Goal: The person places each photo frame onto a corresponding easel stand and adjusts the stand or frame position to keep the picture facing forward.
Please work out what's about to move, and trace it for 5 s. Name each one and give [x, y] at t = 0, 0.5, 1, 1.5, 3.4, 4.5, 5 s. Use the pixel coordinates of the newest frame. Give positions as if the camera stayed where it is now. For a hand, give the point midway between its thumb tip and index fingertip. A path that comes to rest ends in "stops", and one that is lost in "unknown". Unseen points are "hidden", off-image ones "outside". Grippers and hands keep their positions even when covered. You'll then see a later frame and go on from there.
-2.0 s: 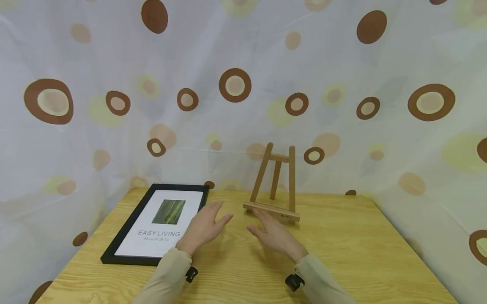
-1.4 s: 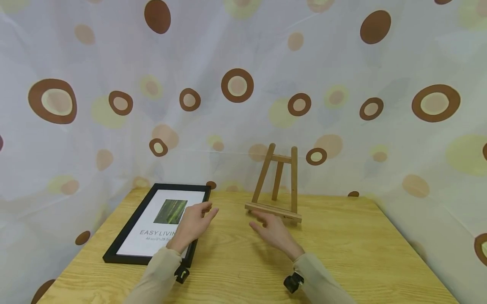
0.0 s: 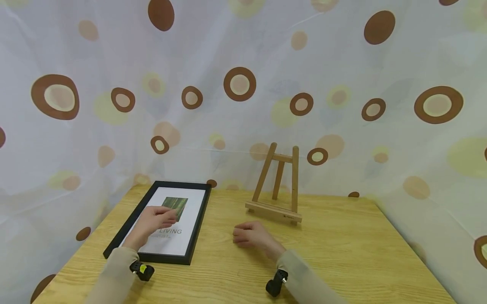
black photo frame with Easy Living print: [164, 220] [164, 220] [164, 220] [164, 220] [163, 219] [166, 216] [171, 208]
left hand: [184, 209] [166, 217] [145, 218] [131, 221] [133, 228] [128, 228] unknown
right hand: [241, 226] [228, 229] [215, 234] [209, 233] [205, 235] [207, 234] [212, 231]

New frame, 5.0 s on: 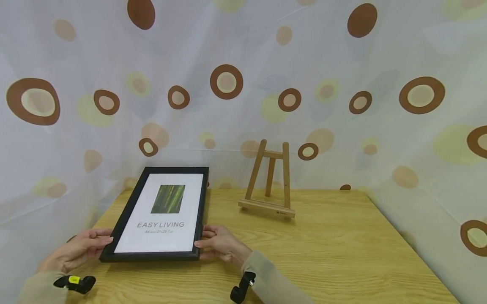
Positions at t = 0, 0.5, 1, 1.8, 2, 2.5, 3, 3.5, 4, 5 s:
black photo frame with Easy Living print: [162, 211] [172, 205] [181, 198] [192, 187] [195, 185] [203, 181] [207, 174] [215, 170] [228, 164] [251, 159]
right hand: [205, 232] [215, 228] [223, 223] [235, 218] [238, 217] [245, 211] [250, 205] [257, 205] [267, 200] [287, 195]

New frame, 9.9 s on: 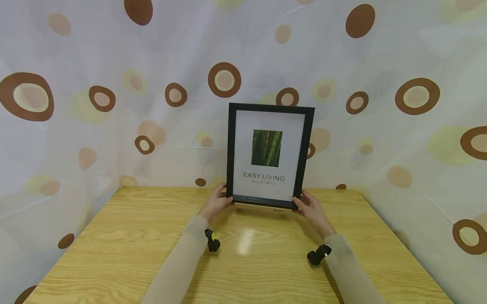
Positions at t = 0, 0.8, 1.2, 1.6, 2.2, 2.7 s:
black photo frame with Easy Living print: [266, 158] [260, 157] [255, 157] [251, 156] [247, 156] [245, 156]
small wooden easel stand: [263, 209] [258, 209] [254, 208] [251, 208] [248, 208] [246, 208]
left hand: [238, 189] [232, 191] [228, 191] [224, 192] [221, 191] [219, 190]
right hand: [298, 190] [293, 188] [289, 187] [284, 187] [281, 187] [279, 186]

